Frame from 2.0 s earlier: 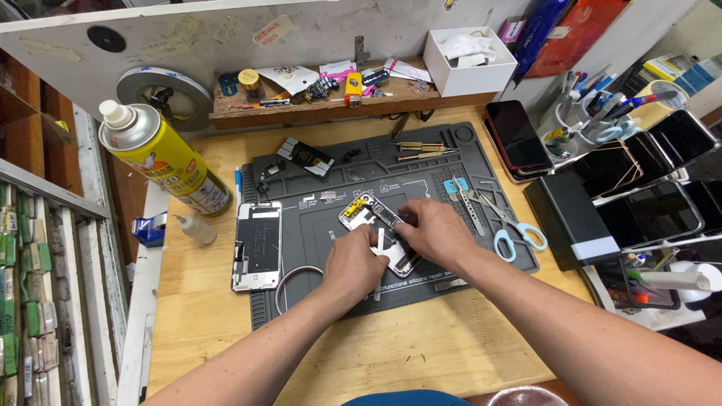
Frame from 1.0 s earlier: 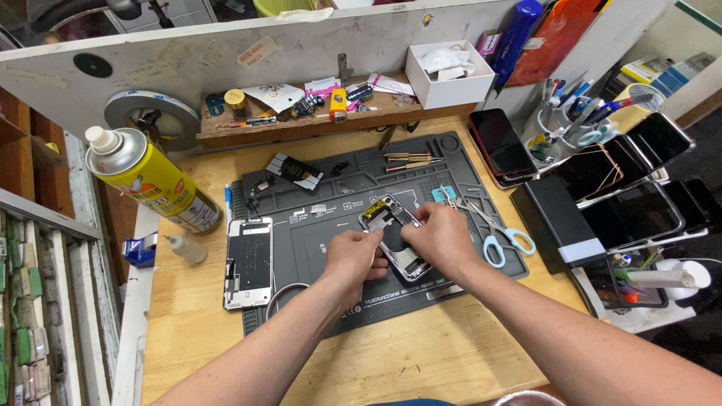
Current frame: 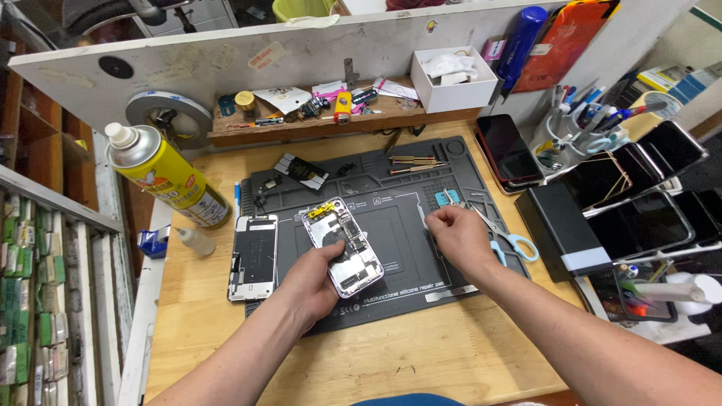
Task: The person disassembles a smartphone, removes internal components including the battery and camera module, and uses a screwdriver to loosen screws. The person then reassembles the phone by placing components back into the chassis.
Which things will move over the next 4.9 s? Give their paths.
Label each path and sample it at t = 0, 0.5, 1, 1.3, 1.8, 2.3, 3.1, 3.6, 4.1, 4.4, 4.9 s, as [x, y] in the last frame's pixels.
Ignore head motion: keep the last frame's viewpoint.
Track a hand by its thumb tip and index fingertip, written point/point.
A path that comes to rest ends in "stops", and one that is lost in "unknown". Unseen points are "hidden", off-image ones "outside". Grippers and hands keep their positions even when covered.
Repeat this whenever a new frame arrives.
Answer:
opened smartphone chassis: [342, 247] [356, 253] [345, 253] [325, 238] [317, 218] [337, 208] [358, 199] [356, 204] [353, 208] [357, 210] [353, 204]
small metal SIM ejector pin: hidden hidden hidden hidden hidden [361, 174] [390, 200] [390, 207] [390, 214] [386, 207] [381, 203]
left hand: [339, 243]/[351, 242] [357, 246]/[366, 244] [344, 246]/[356, 244] [325, 231]/[334, 227] [313, 210]/[324, 212] [331, 196]/[349, 195] [354, 188]/[358, 193] [356, 193]/[361, 195] [356, 198]/[357, 197] [365, 203]/[368, 205] [360, 198]/[364, 200]
right hand: [427, 219]/[428, 226] [372, 235]/[369, 244] [365, 226]/[366, 245] [355, 192]/[359, 187] [350, 185]/[350, 182] [371, 170]/[372, 169] [399, 187]/[398, 188] [395, 199]/[397, 199] [400, 203]/[399, 205] [397, 197]/[396, 197] [391, 193]/[390, 194]

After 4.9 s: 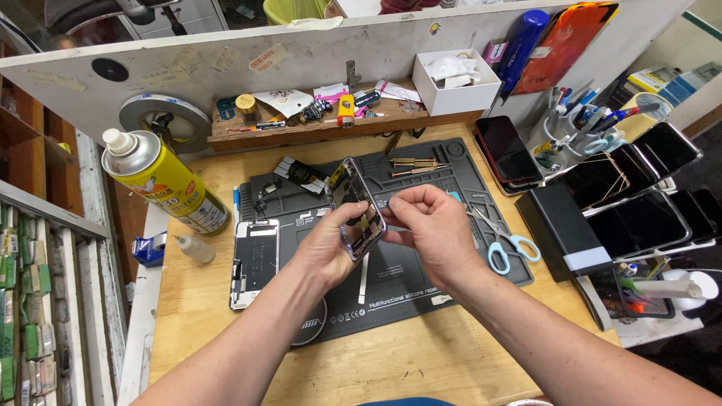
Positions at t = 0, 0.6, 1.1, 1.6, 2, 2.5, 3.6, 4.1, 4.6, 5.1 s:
left hand: [363, 204]/[366, 206] [379, 213]/[367, 192] [380, 218]/[358, 199] [374, 217]/[368, 207] [377, 221]/[370, 206] stops
right hand: [396, 199]/[394, 200] [403, 204]/[405, 206] [405, 212]/[404, 212] [396, 211]/[399, 211] [399, 215]/[400, 216] [405, 216]/[404, 217] [402, 215]/[399, 214] [398, 217]/[399, 215] [398, 222]/[399, 219] [395, 224]/[391, 224]

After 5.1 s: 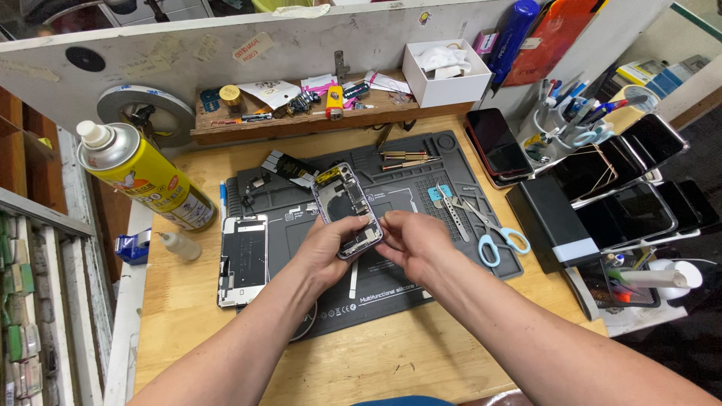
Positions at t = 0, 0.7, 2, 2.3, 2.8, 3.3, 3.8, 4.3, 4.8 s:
opened smartphone chassis: [346, 211] [347, 206] [345, 205] [344, 204] [342, 204] [346, 204] [345, 203] [361, 220] [362, 223]
left hand: [365, 219]/[356, 205] [364, 215]/[357, 200] [353, 209]/[359, 209] [353, 209]/[359, 209] [355, 216]/[351, 203] [361, 215]/[356, 201] [360, 214]/[354, 198] [365, 239]/[365, 220] [364, 238]/[366, 222]
right hand: [387, 217]/[382, 217] [387, 210]/[387, 208] [385, 202]/[387, 202] [383, 202]/[385, 203] [379, 207]/[385, 207] [383, 210]/[384, 209] [390, 205]/[388, 206] [408, 221]/[409, 222] [411, 243]/[412, 236]

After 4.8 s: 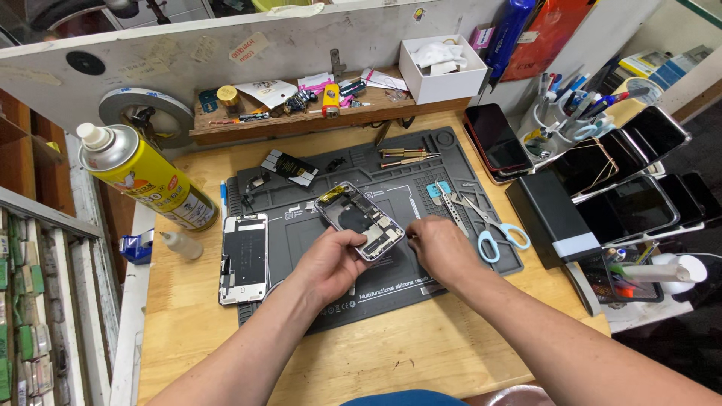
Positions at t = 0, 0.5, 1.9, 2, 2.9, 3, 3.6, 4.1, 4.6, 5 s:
opened smartphone chassis: [360, 221] [361, 219] [363, 226] [364, 225] [360, 221] [360, 221] [361, 223] [352, 242] [354, 225] [355, 222]
left hand: [362, 236]/[364, 220] [363, 236]/[368, 217] [373, 241]/[375, 230] [376, 242]/[377, 231] [368, 240]/[372, 226] [368, 240]/[370, 226] [368, 240]/[370, 232] [361, 255]/[367, 253] [356, 236]/[371, 239] [361, 237]/[370, 245]
right hand: [410, 240]/[410, 233] [423, 238]/[417, 232] [397, 233]/[405, 219] [392, 235]/[401, 223] [401, 220]/[395, 213] [402, 220]/[397, 212] [403, 222]/[396, 214] [438, 203]/[438, 206] [423, 200]/[425, 195] [403, 178]/[404, 170]

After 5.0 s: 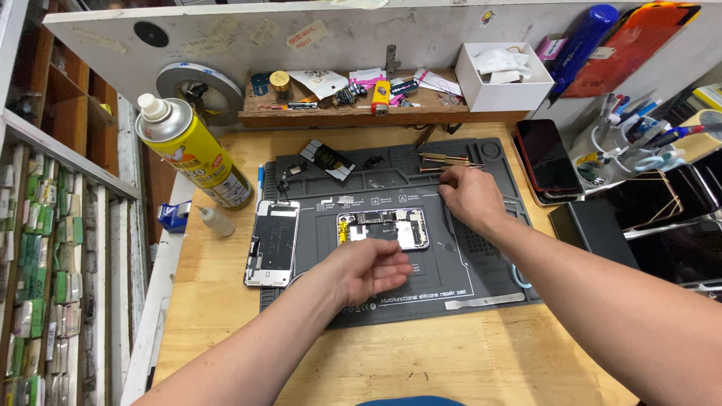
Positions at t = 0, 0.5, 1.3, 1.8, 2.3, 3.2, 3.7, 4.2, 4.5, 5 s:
brass precision screwdriver: [438, 169] [438, 169] [466, 162] [460, 188] [431, 217] [417, 176] [463, 166] [462, 175] stops
copper-toned precision screwdriver: [447, 161] [447, 161] [447, 161] [447, 161] [447, 161] [459, 149] [531, 167] [470, 204] [452, 199] [434, 198]
left hand: [391, 242]/[399, 251] [398, 198]/[397, 203] [446, 174]/[445, 171] [465, 189]/[457, 189] [433, 214]/[419, 190] [421, 181]/[417, 185] [479, 206]/[481, 197] [404, 258]/[395, 206] [397, 261]/[384, 218] [401, 264]/[384, 217]
right hand: [443, 188]/[445, 179] [449, 225]/[450, 218] [470, 214]/[484, 185] [447, 204]/[446, 194] [444, 222]/[439, 209] [467, 158]/[472, 154] [526, 176]/[531, 166] [467, 206]/[481, 183] [444, 204]/[454, 187] [427, 199]/[434, 190]

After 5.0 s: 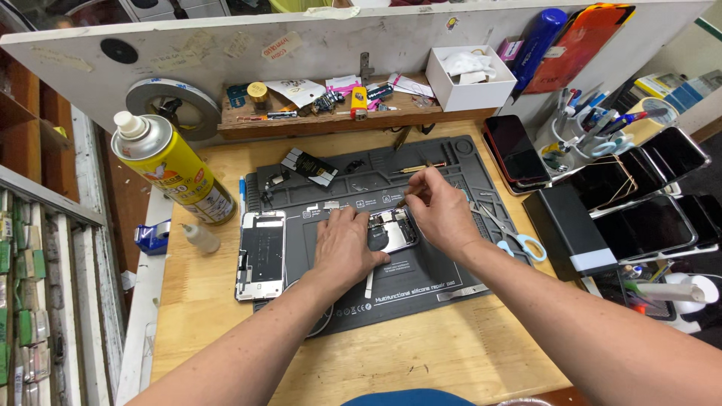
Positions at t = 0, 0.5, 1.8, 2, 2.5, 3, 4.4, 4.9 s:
left hand: [388, 262]/[368, 217] [365, 283]/[364, 279] [386, 255]/[366, 227] [387, 254]/[366, 222] [386, 255]/[366, 225] stops

